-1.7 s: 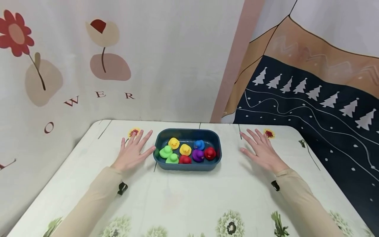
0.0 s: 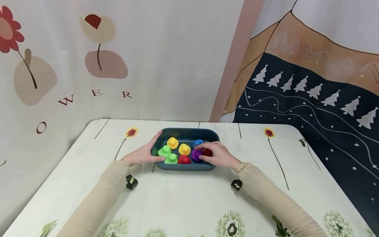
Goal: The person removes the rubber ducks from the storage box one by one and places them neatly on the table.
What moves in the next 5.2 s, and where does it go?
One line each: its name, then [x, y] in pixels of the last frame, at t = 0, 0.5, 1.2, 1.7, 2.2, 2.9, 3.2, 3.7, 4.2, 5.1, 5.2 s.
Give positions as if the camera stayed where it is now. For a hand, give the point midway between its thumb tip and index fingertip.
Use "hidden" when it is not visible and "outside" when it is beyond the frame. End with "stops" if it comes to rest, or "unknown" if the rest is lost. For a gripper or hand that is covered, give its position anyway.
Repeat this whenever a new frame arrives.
purple rubber duck: [196, 155] [195, 157] [197, 155] [204, 151] [212, 145] [224, 140] [227, 141] [228, 140] [227, 139] stops
right hand: [192, 154] [191, 156] [193, 152] [200, 149] [209, 142] [221, 137] [224, 138] stops

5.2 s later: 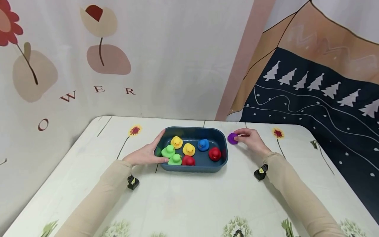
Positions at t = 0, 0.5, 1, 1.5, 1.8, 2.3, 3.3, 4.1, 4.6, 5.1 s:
red rubber duck: [188, 161] [188, 161] [188, 161] [188, 161] [188, 161] [188, 161] [187, 160] [189, 160] [190, 159] [196, 158]
right hand: [230, 135] [232, 132] [224, 134] [214, 141] [208, 145] [196, 155] [183, 159] [183, 161] [185, 159] [190, 158]

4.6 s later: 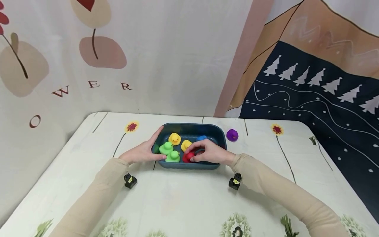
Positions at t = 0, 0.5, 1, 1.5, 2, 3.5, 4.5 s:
red rubber duck: [189, 157] [195, 156] [203, 153] [213, 151] [224, 145] [247, 132] [246, 135]
right hand: [183, 157] [189, 155] [197, 152] [207, 150] [220, 143] [245, 129] [243, 132]

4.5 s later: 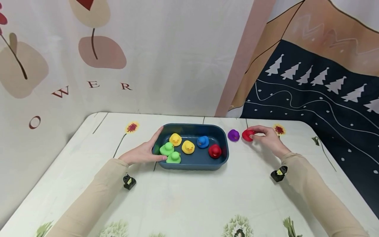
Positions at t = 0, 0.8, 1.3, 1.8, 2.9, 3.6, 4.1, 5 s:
right hand: [245, 132] [243, 135] [248, 129] [244, 127] [224, 136] [212, 135] [202, 132] [189, 142]

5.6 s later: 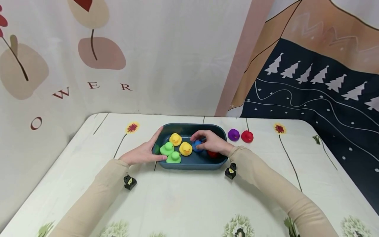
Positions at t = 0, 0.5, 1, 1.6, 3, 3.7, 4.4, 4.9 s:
blue rubber duck: [198, 145] [196, 145] [195, 143] [202, 146] [228, 136] [240, 135] [254, 133] [259, 133]
right hand: [188, 144] [188, 142] [189, 140] [197, 142] [224, 133] [236, 131] [251, 128] [256, 129]

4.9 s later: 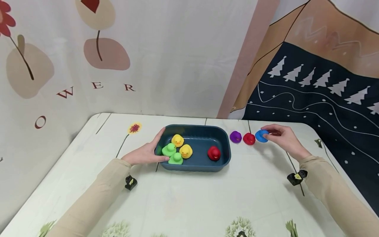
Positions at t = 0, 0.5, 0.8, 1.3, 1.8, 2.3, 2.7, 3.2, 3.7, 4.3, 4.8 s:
right hand: [258, 131] [259, 134] [259, 135] [260, 138] [264, 133] [259, 132] [252, 135] [242, 140] [232, 145] [223, 146] [213, 149]

